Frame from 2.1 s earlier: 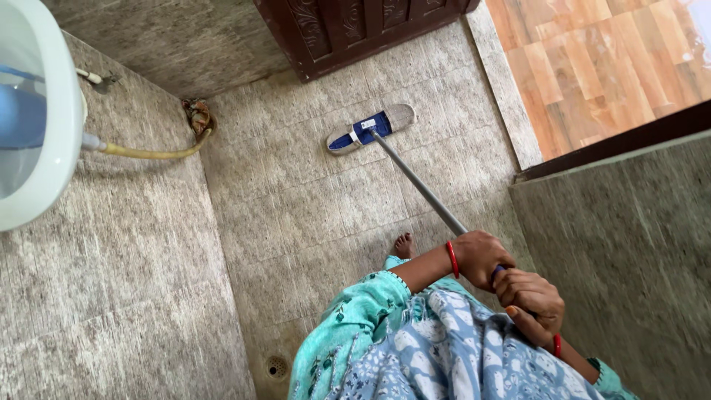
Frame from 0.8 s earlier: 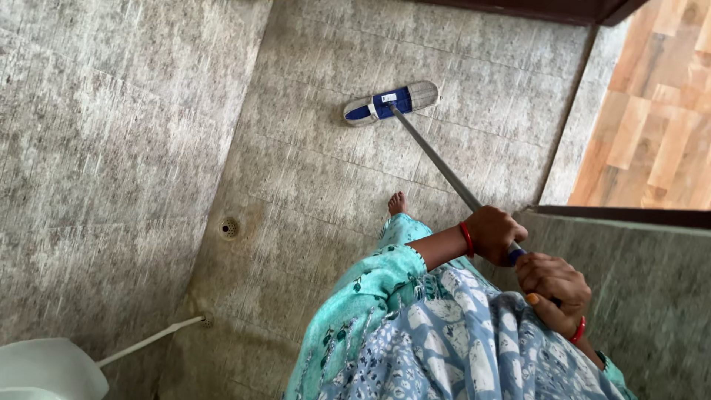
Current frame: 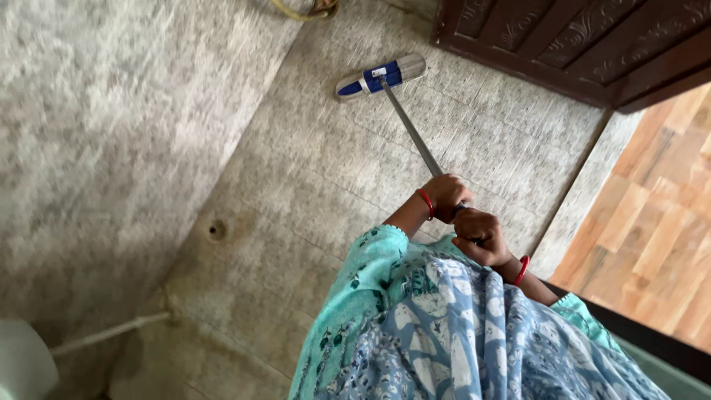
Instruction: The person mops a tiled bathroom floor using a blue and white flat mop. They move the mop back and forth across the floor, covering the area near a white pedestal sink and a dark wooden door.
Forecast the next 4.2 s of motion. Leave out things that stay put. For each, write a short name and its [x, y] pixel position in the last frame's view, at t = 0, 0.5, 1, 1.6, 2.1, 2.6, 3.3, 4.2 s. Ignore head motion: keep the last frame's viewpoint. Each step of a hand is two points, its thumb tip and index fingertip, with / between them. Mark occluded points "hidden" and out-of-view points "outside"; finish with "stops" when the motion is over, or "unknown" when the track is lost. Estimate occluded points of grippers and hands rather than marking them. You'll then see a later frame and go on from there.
blue and white flat mop: [382, 79] [411, 111] [378, 50] [377, 35] [431, 80] [355, 73] [353, 65] [332, 84]
left hand: [459, 209]/[457, 203] [566, 217]/[548, 207] [518, 153]/[509, 144] [516, 116]/[512, 110] [604, 76]/[589, 77] [526, 52]/[513, 54] [486, 47]/[475, 51] outside
right hand: [458, 238]/[473, 241] [612, 247]/[619, 250] [551, 151]/[563, 153] [557, 117]/[573, 108] [705, 51]/[703, 50] [586, 19]/[585, 21] [553, 29]/[553, 16] outside

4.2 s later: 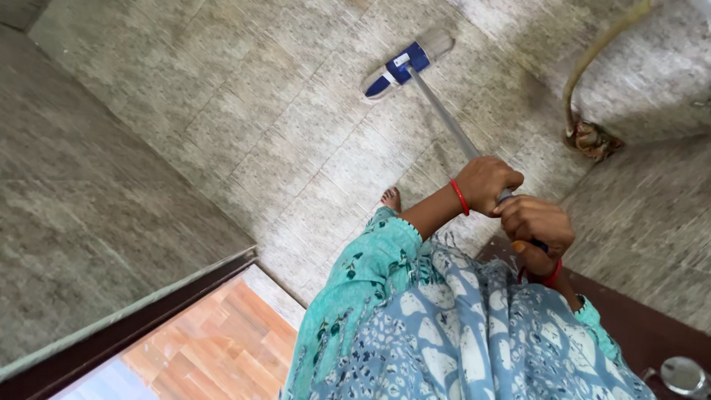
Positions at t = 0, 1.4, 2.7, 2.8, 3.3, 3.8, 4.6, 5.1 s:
blue and white flat mop: [408, 66] [354, 44] outside outside outside outside outside outside
left hand: [516, 204]/[503, 191] [533, 155]/[521, 147] outside outside outside outside outside outside
right hand: [516, 243]/[518, 243] [588, 158]/[580, 161] outside outside outside outside outside outside

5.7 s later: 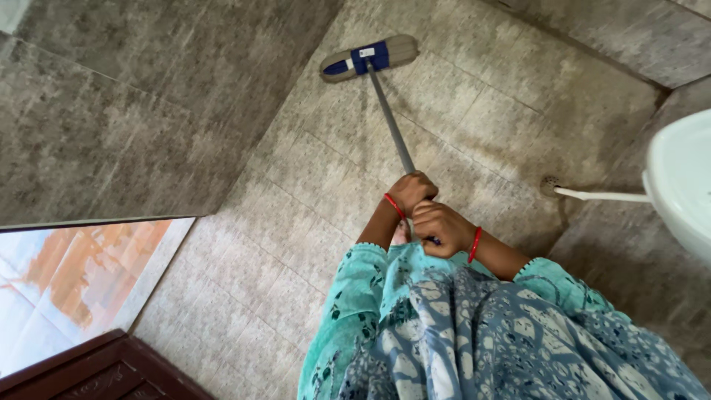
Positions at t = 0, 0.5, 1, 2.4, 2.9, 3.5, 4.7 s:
blue and white flat mop: [369, 60] [400, 132] [370, 70] [282, 183] [241, 185] [284, 186] [181, 258]
left hand: [433, 206]/[428, 199] [525, 222]/[510, 210] [492, 201]/[488, 188] [440, 135]/[431, 135] [381, 144]/[372, 140] [388, 97]/[378, 100] [275, 147]/[268, 150]
right hand: [427, 242]/[434, 236] [554, 254]/[557, 250] [525, 207]/[531, 213] [495, 120]/[501, 124] [409, 128]/[413, 126] [424, 32]/[425, 31] [271, 125]/[267, 125]

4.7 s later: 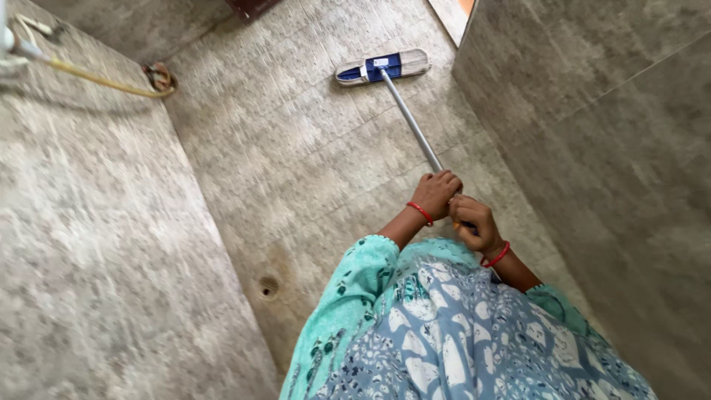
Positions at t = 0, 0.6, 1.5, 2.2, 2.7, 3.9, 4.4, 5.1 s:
blue and white flat mop: [382, 69] [400, 73] outside outside outside [312, 2] outside outside
left hand: [457, 201]/[457, 193] [485, 222]/[483, 209] [421, 120]/[420, 120] [453, 152]/[456, 134] [400, 74]/[398, 64] [466, 102]/[460, 93] [392, 69]/[379, 65] [429, 78]/[418, 75]
right hand: [461, 231]/[463, 227] [474, 243]/[495, 238] [404, 139]/[418, 135] [438, 141]/[457, 137] [384, 65]/[395, 61] [452, 83]/[462, 80] [363, 41]/[372, 35] [408, 65]/[421, 56]

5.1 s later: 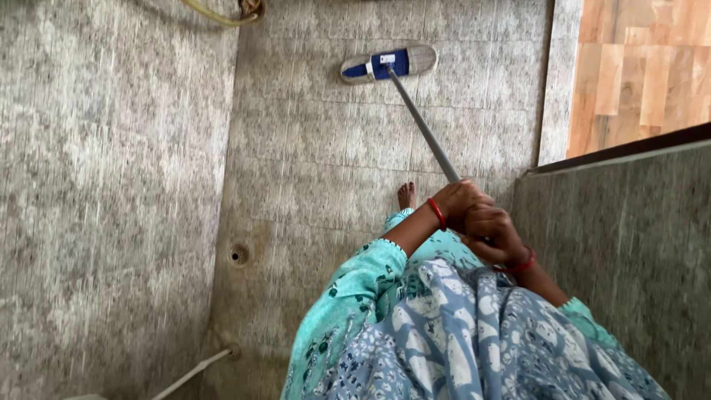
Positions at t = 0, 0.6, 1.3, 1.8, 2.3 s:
blue and white flat mop: [389, 66] [363, 47] [363, 2] [374, 2] outside
left hand: [485, 224]/[476, 214] [502, 189]/[494, 170] [479, 137]/[471, 125] [542, 109]/[528, 91] [494, 23]/[483, 6]
right hand: [467, 241]/[483, 241] [490, 191]/[497, 192] [468, 142]/[483, 142] [546, 89]/[558, 91] outside

